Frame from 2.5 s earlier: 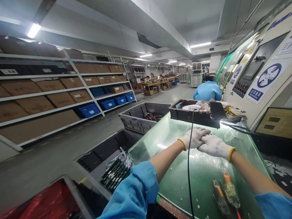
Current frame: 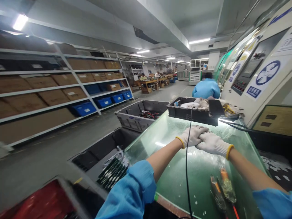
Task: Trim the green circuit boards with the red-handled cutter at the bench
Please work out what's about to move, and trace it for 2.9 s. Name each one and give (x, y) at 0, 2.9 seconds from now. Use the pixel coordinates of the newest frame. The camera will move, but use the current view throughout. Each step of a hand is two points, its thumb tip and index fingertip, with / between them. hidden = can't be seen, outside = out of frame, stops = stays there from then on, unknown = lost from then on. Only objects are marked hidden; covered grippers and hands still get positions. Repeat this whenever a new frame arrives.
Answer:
left hand: (201, 140)/(207, 131) (200, 134)/(201, 128)
right hand: (196, 145)/(196, 141) (211, 126)/(212, 129)

